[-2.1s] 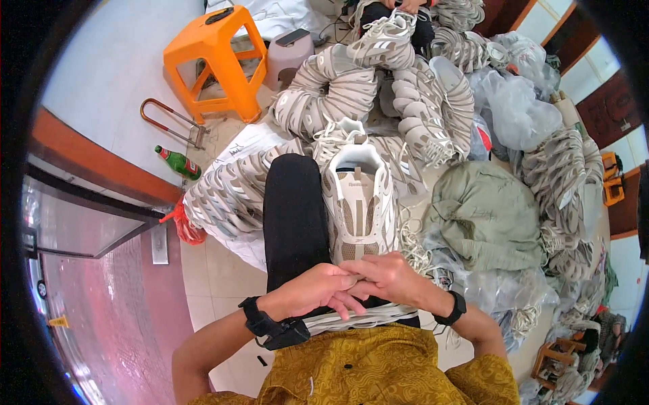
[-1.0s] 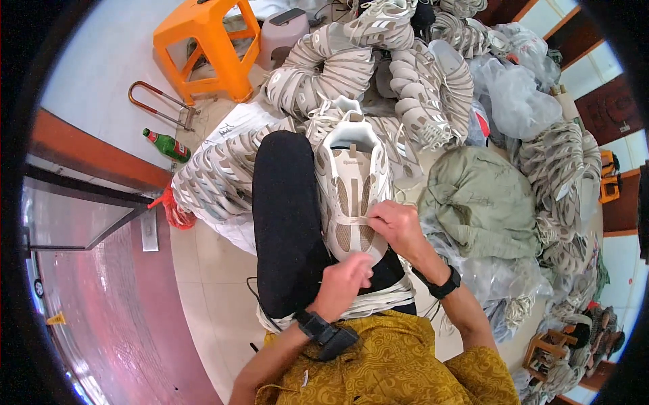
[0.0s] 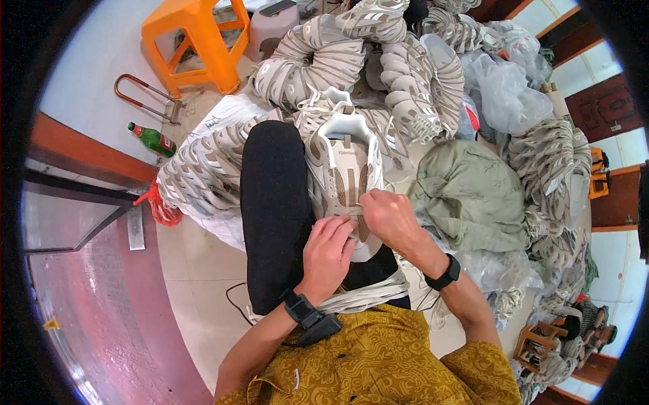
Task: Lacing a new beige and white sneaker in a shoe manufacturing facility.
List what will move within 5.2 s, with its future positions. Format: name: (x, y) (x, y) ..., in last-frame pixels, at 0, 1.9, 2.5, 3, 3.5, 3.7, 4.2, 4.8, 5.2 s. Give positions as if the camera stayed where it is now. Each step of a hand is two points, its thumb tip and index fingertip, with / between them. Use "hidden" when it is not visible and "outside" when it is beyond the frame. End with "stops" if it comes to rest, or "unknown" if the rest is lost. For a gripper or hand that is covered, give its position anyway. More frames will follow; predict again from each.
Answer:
flat cream shoelace: (351, 211) (356, 208) (355, 208) (354, 207) (351, 208) (350, 206) (352, 201) (340, 206) (337, 206)
right hand: (368, 209)/(372, 208) (372, 204)/(374, 204) (364, 204)/(361, 201) (364, 200)/(363, 199) (358, 202)/(358, 201) (358, 203)/(357, 194) (355, 203)/(356, 196) (359, 207)/(355, 198) (337, 221)/(339, 218)

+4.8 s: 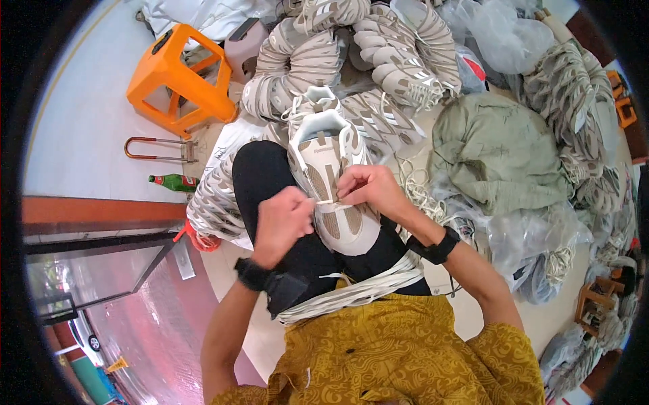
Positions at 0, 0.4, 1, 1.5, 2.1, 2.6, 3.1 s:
flat cream shoelace: (328, 205) (314, 208) (315, 204) (332, 196) (399, 224) (475, 255) (134, 393)
left hand: (312, 202)/(307, 211) (301, 216)/(304, 216) (65, 247)/(70, 242) (62, 232)/(65, 223) (95, 217)/(94, 202) outside unknown
right hand: (346, 201)/(342, 193) (316, 223)/(317, 219) (389, 218)/(382, 203) (448, 163)/(443, 161) (624, 158)/(622, 148) unknown

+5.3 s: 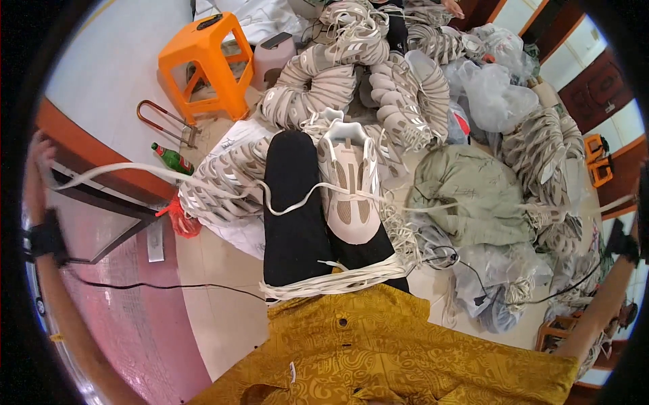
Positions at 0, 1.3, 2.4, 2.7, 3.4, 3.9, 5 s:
flat cream shoelace: (347, 192) (296, 212) (331, 201) (331, 202) (334, 201) (332, 201) (354, 201)
right hand: (613, 195)/(612, 189) (342, 193)/(335, 188) (334, 190)/(330, 189) (337, 191)/(335, 194) (336, 193)/(333, 192) (332, 193)/(331, 186) (364, 211)/(361, 211)

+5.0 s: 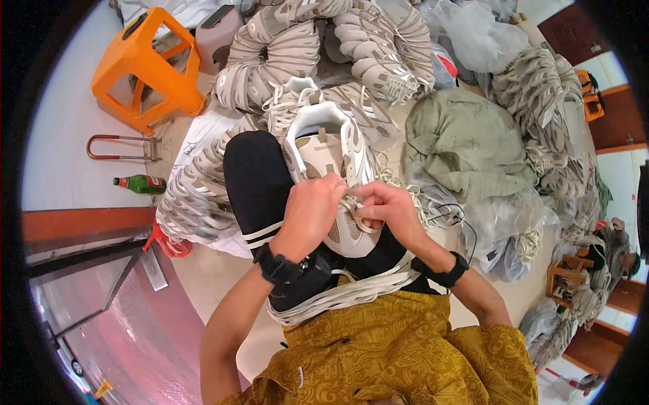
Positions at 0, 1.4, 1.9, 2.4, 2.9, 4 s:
flat cream shoelace: (349, 202) (355, 191) (355, 196) (353, 201) (353, 199) (351, 181)
left hand: (344, 186)/(341, 186) (353, 194)/(351, 192) (344, 187)/(344, 188) (349, 195)/(342, 201) (345, 189)/(342, 191) (352, 175)/(358, 183)
right hand: (363, 211)/(360, 211) (365, 202)/(363, 191) (363, 196)/(369, 192) (365, 198)/(371, 193) (365, 196)/(370, 190) (357, 173)/(351, 164)

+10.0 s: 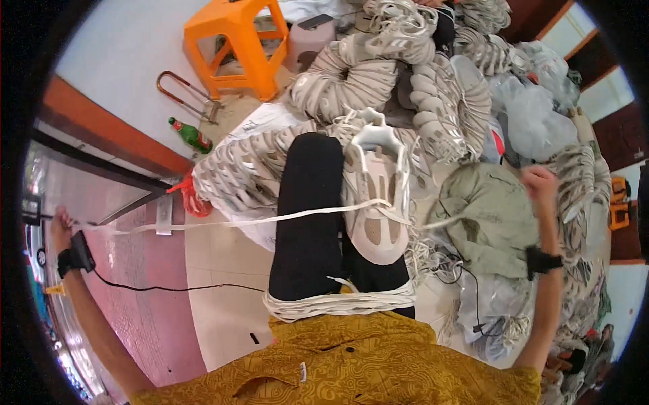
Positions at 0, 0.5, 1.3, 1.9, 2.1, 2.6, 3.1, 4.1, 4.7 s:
beige and white sneaker: (377, 194) (376, 194) (370, 198) (358, 200) (356, 200) (354, 198) (351, 198) (354, 196) (364, 200)
flat cream shoelace: (370, 205) (356, 209) (361, 217) (358, 224) (366, 225) (376, 222) (381, 222) (366, 207) (374, 203)
left hand: (64, 203)/(68, 197) (342, 198)/(347, 197) (346, 215)/(355, 195) (344, 212)/(338, 207) (347, 205)/(342, 204) (369, 205)/(368, 204) (377, 202)/(379, 205) (342, 172)/(343, 168) (148, 156)/(149, 162)
right hand: (528, 178)/(527, 180) (378, 210)/(375, 210) (370, 217)/(369, 218) (375, 226)/(373, 223) (389, 217)/(389, 212) (390, 211)/(393, 211) (393, 213)/(396, 212) (387, 213)/(388, 197) (542, 171)/(537, 168)

